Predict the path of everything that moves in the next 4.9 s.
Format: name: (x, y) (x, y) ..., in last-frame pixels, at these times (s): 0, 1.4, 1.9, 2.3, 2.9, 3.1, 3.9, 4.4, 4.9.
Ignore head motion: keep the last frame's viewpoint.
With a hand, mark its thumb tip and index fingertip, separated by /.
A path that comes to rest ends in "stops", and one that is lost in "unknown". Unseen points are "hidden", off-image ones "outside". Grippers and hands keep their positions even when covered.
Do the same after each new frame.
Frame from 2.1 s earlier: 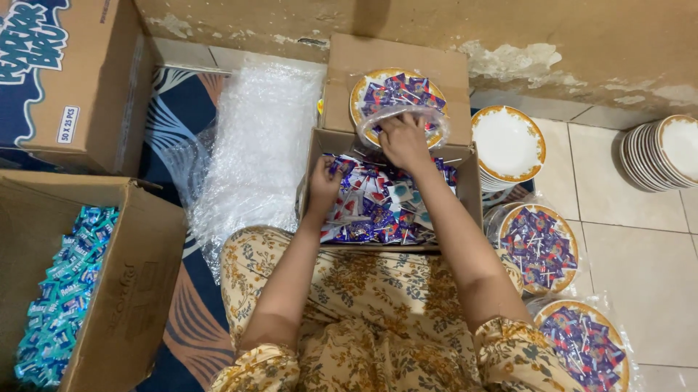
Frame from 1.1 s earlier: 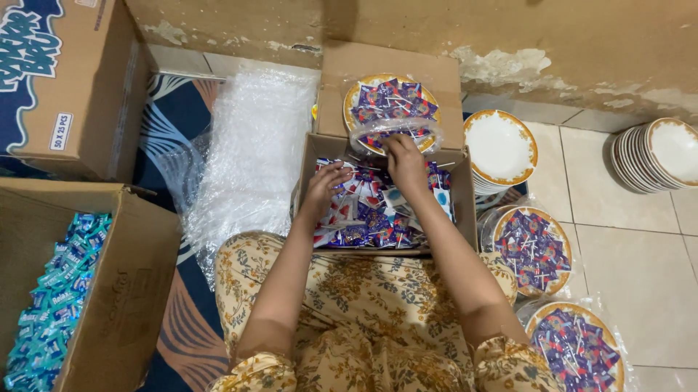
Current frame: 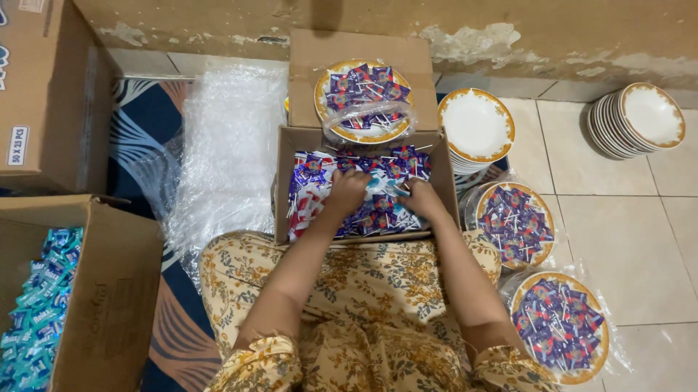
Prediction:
purple-wrapped lollipop: hidden hidden hidden hidden hidden hidden (410, 170) (390, 146) (349, 125)
left hand: (365, 189)/(369, 180) (328, 168)/(336, 162) (365, 156)/(373, 130) (375, 135)/(376, 127) (389, 149)/(384, 128) (381, 151)/(383, 117) (360, 192)/(368, 177) (329, 182)/(329, 169) (322, 186)/(321, 167)
right hand: (395, 201)/(402, 194) (400, 166)/(398, 158) (400, 185)/(398, 176) (399, 187)/(395, 179) (398, 194)/(389, 182) (392, 198)/(388, 176) (405, 177)/(408, 164) (396, 151)/(394, 143) (344, 131)/(345, 125)

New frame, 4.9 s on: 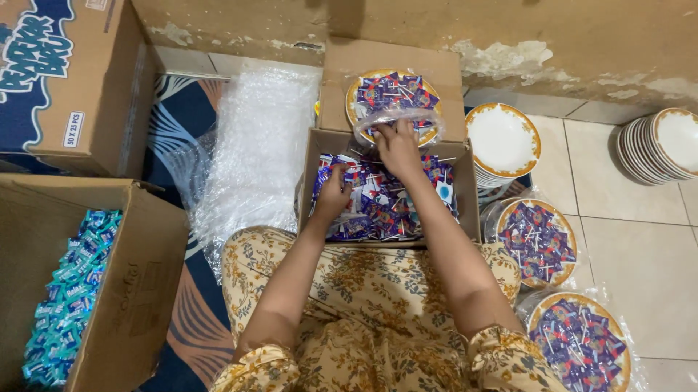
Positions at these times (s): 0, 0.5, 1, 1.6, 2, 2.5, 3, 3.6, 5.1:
blue and white wrapped lollipop: hidden hidden hidden hidden (414, 193) (420, 198) (436, 173) hidden hidden
left hand: (348, 187)/(348, 169) (369, 151)/(374, 145) (385, 146)/(378, 132) (389, 168)/(398, 155) (364, 189)/(369, 179) (380, 191)/(393, 182) (397, 191)/(402, 188) (371, 171)/(362, 166) (400, 151)/(395, 131)
right hand: (376, 135)/(377, 129) (441, 181)/(438, 178) (427, 190)/(425, 184) (435, 192)/(437, 184) (412, 215)/(418, 186) (413, 208)/(414, 193) (437, 176)/(439, 169) (405, 142)/(407, 136) (427, 179)/(426, 174)

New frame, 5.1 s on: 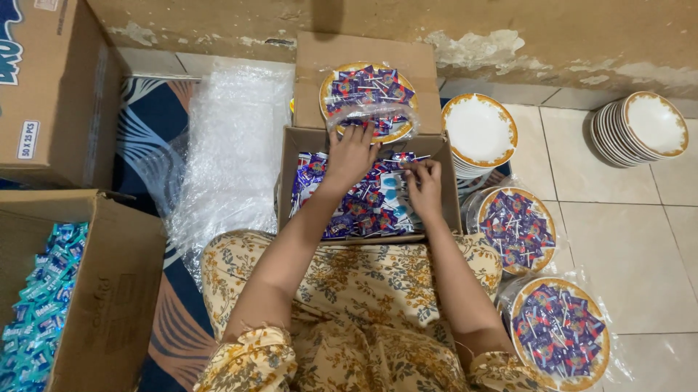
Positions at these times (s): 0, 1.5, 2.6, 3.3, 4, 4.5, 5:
clear plastic bag: (371, 111) (368, 117) (367, 122) (368, 121) (367, 131) (369, 135) (368, 137)
left hand: (378, 145)/(371, 125) (334, 154)/(337, 137) (332, 161)/(329, 145) (321, 157)/(318, 151) (321, 174)/(318, 169) (323, 190)/(324, 187) (331, 208)/(330, 205)
right hand: (407, 172)/(405, 167) (419, 134)/(409, 131) (398, 151)/(409, 140) (419, 159)/(426, 159) (416, 180)/(420, 179) (403, 198)/(403, 193) (393, 208)/(391, 200)

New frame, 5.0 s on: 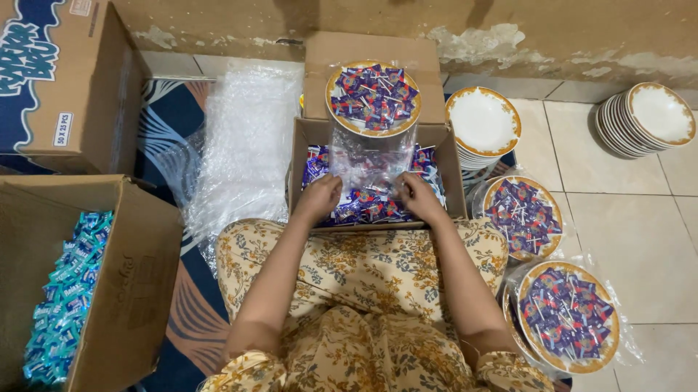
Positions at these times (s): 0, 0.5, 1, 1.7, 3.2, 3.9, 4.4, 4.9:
gold-rimmed plate of lollipops: (373, 98) (373, 98) (373, 98) (373, 98) (384, 124) (398, 138) (396, 141) (430, 145)
clear plastic bag: (373, 125) (373, 128) (373, 129) (372, 129) (385, 129) (396, 142) (396, 142) (428, 146)
left hand: (338, 195)/(338, 192) (325, 183)/(328, 174) (330, 169)/(323, 167) (313, 156)/(310, 144) (342, 128)/(343, 120) (354, 195)/(350, 167) (337, 141)/(343, 142) (390, 133)/(394, 128)
right hand: (398, 194)/(396, 186) (412, 188)/(406, 184) (418, 176)/(419, 178) (398, 195)/(398, 190) (438, 116)/(433, 112) (443, 139)/(442, 134) (444, 141)/(442, 133) (484, 149)/(487, 138)

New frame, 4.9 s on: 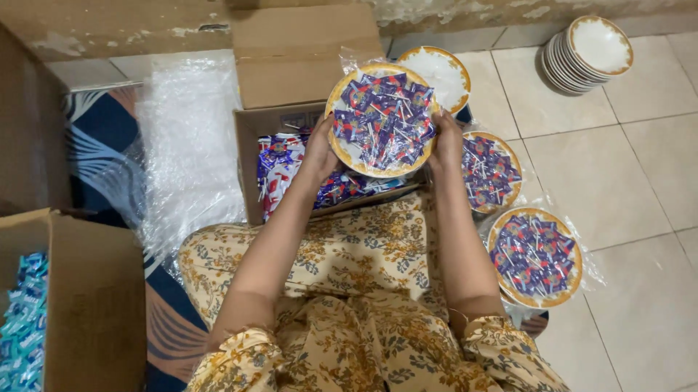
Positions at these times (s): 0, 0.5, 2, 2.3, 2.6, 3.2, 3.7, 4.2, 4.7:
gold-rimmed plate of lollipops: (383, 120) (489, 141) (501, 173) stops
clear plastic bag: (383, 120) (487, 143) (502, 173) stops
empty gold-rimmed white plate: (434, 79) (434, 79) (439, 70) (439, 73) (449, 66) (371, 54) (325, 66) stops
clear plastic bag: hidden hidden hidden hidden hidden hidden hidden (171, 155) (187, 151)
left hand: (335, 116)/(339, 110) (472, 119)/(456, 112) (417, 61)/(408, 48) (424, 61)/(411, 52) (430, 55)/(425, 56) (338, 64)/(336, 61) (287, 137)/(286, 111) (207, 152)/(200, 141) (222, 185)/(208, 179)
right hand: (434, 115)/(434, 104) (534, 152)/(543, 132) (472, 85)/(480, 81) (462, 93)/(478, 90) (477, 85)/(491, 80) (404, 68)/(422, 51) (347, 102)/(361, 98) (339, 165)/(343, 152) (344, 163)/(346, 151)

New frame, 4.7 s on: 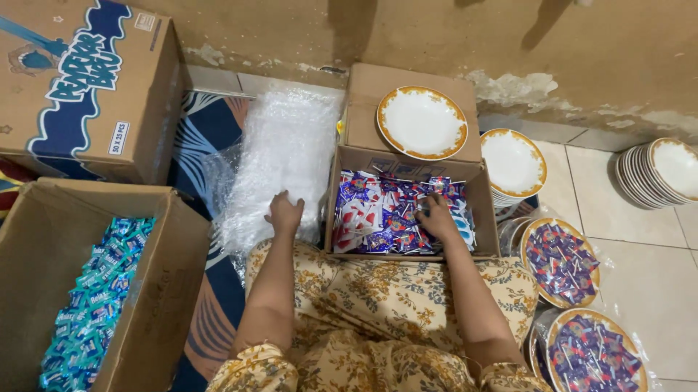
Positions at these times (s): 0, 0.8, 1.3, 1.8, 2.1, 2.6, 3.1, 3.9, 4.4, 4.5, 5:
empty gold-rimmed white plate: (422, 123) (422, 123) (422, 123) (423, 123) (428, 153) (422, 228) (417, 226) (420, 171) (415, 143) (418, 142) (421, 133)
clear plastic bag: (281, 163) (390, 131) (401, 148) (400, 135) (399, 146) (396, 135) (406, 139) (416, 134) (431, 124) stops
left hand: (301, 200)/(288, 192) (361, 152)/(369, 152) (392, 184)/(366, 178) (365, 171)/(348, 160) (364, 171)/(358, 163) (365, 167)/(361, 174) (377, 169)/(375, 176) (395, 180)/(378, 160) (374, 158)/(370, 159) (372, 151)/(364, 148) (382, 170)/(386, 164)
right hand: (416, 212)/(419, 201) (447, 190)/(456, 177) (458, 165)/(467, 160) (442, 148)/(446, 153) (458, 176)/(462, 171) (459, 215)/(458, 199) (453, 215)/(451, 197) (459, 190)/(471, 192) (442, 180)/(433, 179) (438, 180)/(441, 178) (427, 164)/(431, 159)

